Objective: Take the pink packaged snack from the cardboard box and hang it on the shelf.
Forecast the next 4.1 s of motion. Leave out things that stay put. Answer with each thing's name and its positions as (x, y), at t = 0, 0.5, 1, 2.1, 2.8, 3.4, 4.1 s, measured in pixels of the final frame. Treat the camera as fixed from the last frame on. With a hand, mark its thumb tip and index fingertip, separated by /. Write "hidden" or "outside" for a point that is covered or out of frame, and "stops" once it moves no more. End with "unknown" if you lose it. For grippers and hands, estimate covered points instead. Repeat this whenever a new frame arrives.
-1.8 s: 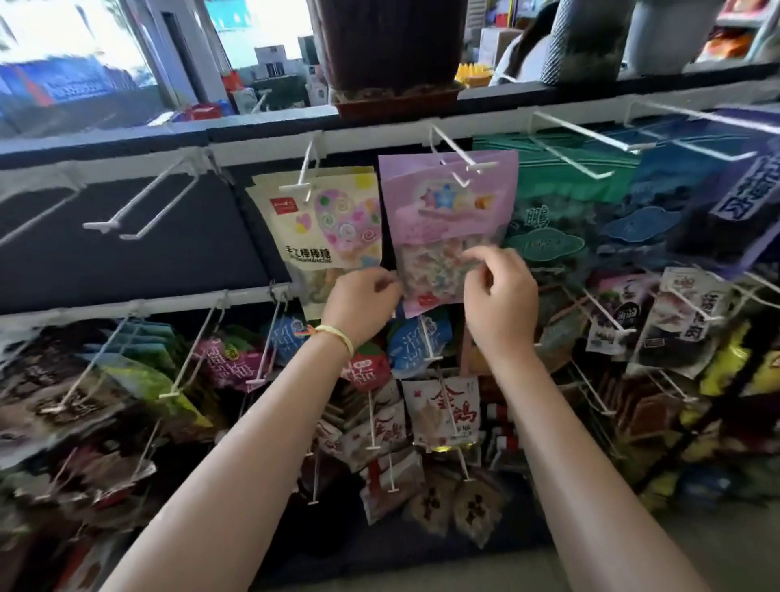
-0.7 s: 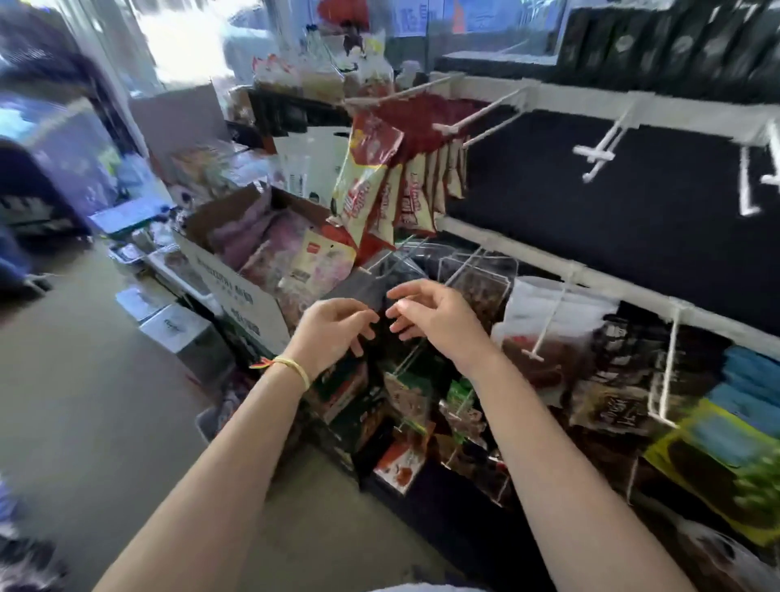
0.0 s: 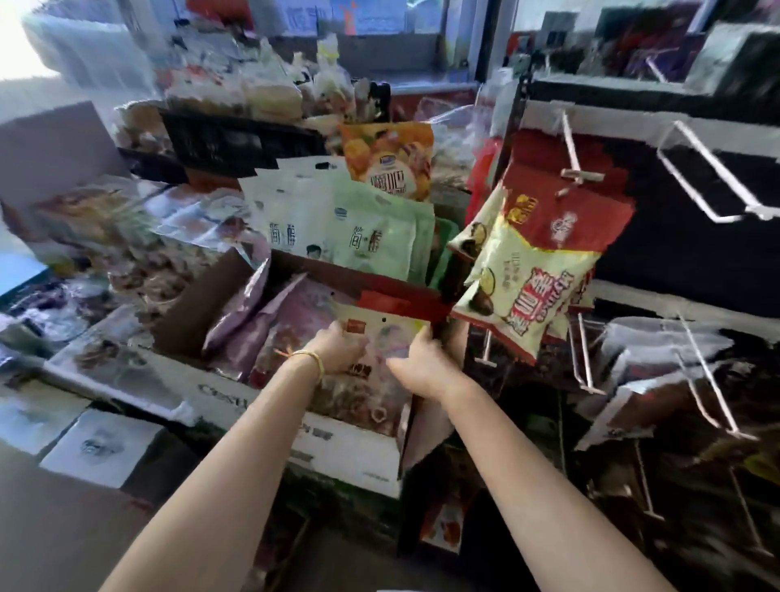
pale yellow lollipop bag: (367, 365) (336, 350) (597, 448) outside outside outside outside
left hand: (364, 343)/(339, 329) (330, 295)/(334, 298) (560, 337)/(557, 334) outside outside outside outside
right hand: (386, 357)/(426, 321) (372, 332)/(371, 321) (691, 421)/(636, 357) unknown

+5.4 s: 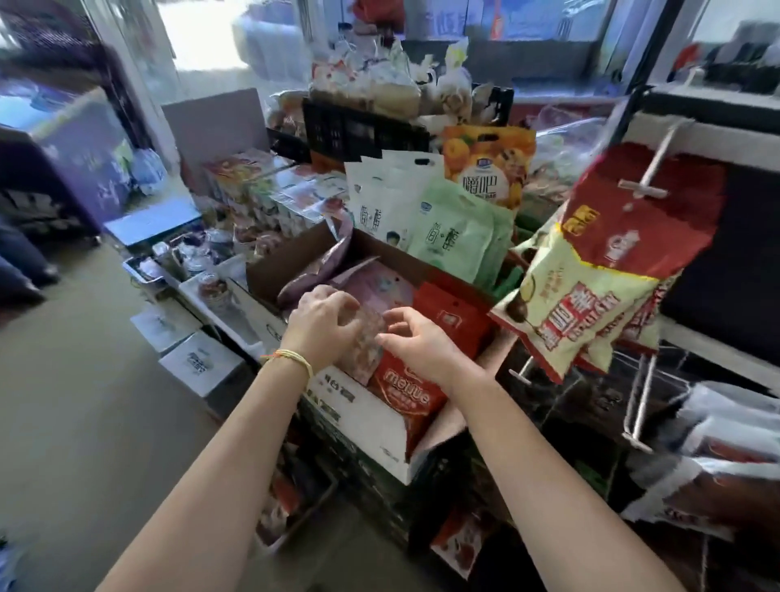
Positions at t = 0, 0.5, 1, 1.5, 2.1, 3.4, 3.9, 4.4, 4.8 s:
pink star candy bag: (341, 281) (341, 281) (348, 291) (474, 355) hidden hidden hidden hidden hidden
left hand: (363, 320)/(356, 310) (322, 291)/(317, 267) (344, 270)/(340, 257) (463, 280)/(456, 282) unknown
right hand: (375, 336)/(380, 315) (331, 282)/(341, 296) (359, 276)/(359, 280) (539, 394)/(536, 375) unknown

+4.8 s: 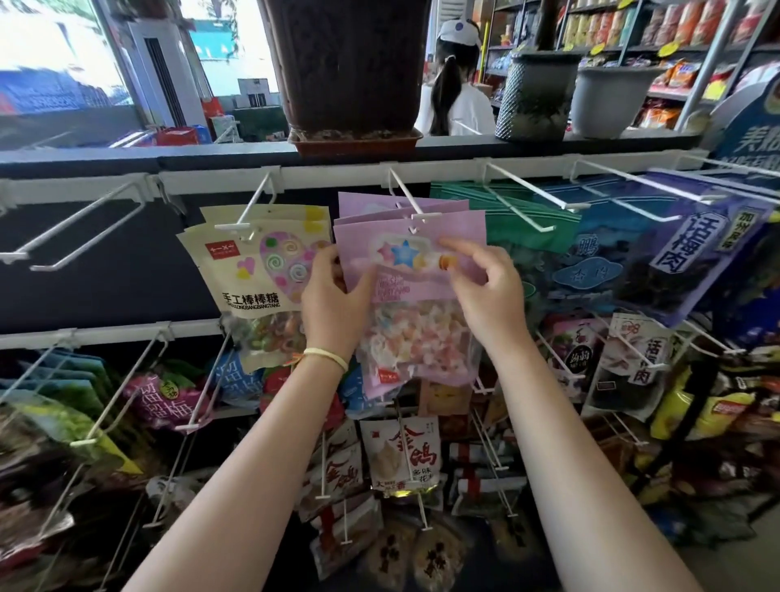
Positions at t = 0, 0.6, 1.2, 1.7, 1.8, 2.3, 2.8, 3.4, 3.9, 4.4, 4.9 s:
pink star candy bag: (414, 303) (404, 280) (404, 216) stops
pink star candy bag: outside outside outside outside outside outside outside outside outside outside (136, 452)
left hand: (377, 269)/(355, 258) (361, 283)/(363, 237) (176, 431)/(188, 438) outside outside outside outside outside outside outside (92, 349)/(156, 373)
right hand: (455, 267)/(442, 241) (435, 298)/(434, 238) (235, 408)/(210, 419) outside outside outside outside outside outside outside (103, 404)/(150, 404)

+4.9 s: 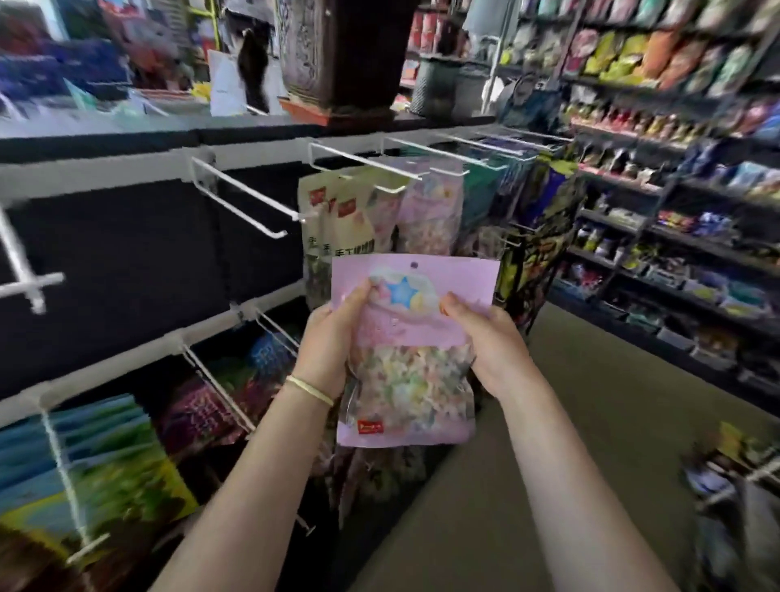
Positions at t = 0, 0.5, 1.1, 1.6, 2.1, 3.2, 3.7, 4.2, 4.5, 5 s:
pink star candy bag: (409, 350) (456, 248) (458, 231) (443, 233) (434, 225) hidden hidden hidden hidden hidden
left hand: (372, 283)/(385, 300) (438, 202)/(445, 213) (457, 178)/(432, 206) (427, 188)/(428, 215) (430, 225)/(415, 220) unknown
right hand: (439, 295)/(436, 298) (481, 188)/(479, 196) (480, 170)/(462, 189) (460, 174)/(451, 188) (462, 212)/(469, 206) unknown

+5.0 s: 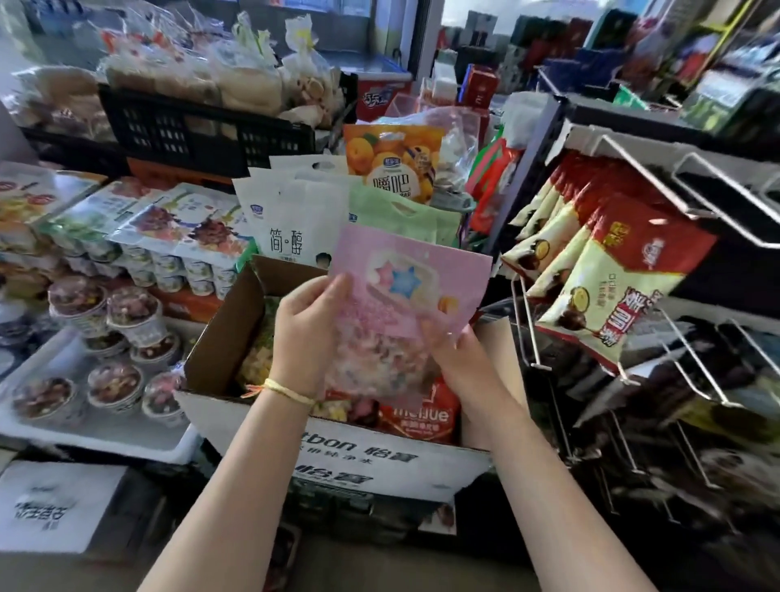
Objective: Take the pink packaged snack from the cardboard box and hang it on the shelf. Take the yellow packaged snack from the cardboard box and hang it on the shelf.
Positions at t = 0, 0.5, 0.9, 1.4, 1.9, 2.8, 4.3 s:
pink star candy bag: (392, 317) outside outside outside outside outside hidden
left hand: (351, 276)/(359, 299) outside outside outside outside outside outside
right hand: (415, 318)/(413, 305) outside outside outside outside outside outside

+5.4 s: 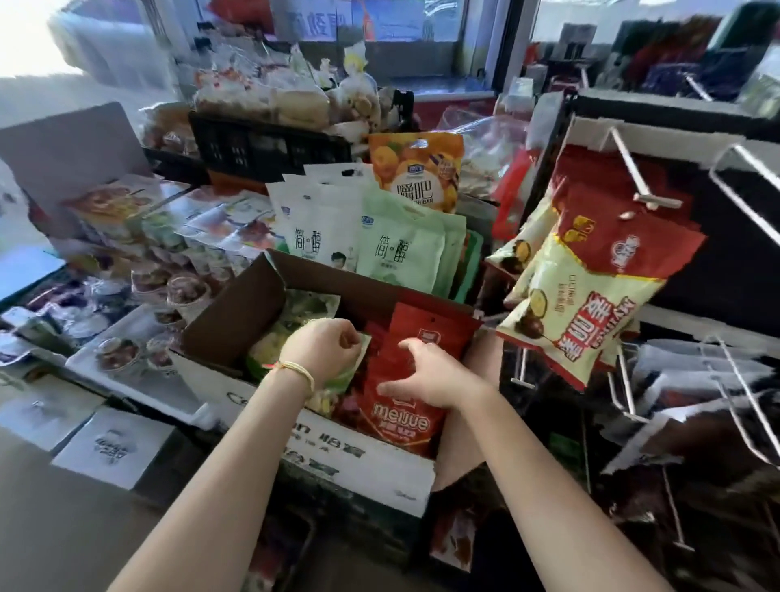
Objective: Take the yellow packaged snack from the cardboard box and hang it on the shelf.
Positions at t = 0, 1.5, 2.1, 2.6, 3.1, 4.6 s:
green durian candy bag: (340, 372) (326, 377) (353, 316) (617, 469) hidden outside
left hand: (357, 345)/(358, 344) (306, 346)/(309, 345) (337, 287)/(336, 279) (575, 367)/(605, 390) unknown
right hand: (372, 390)/(399, 340) (316, 348)/(321, 361) (396, 291)/(386, 299) (769, 417)/(755, 447) unknown

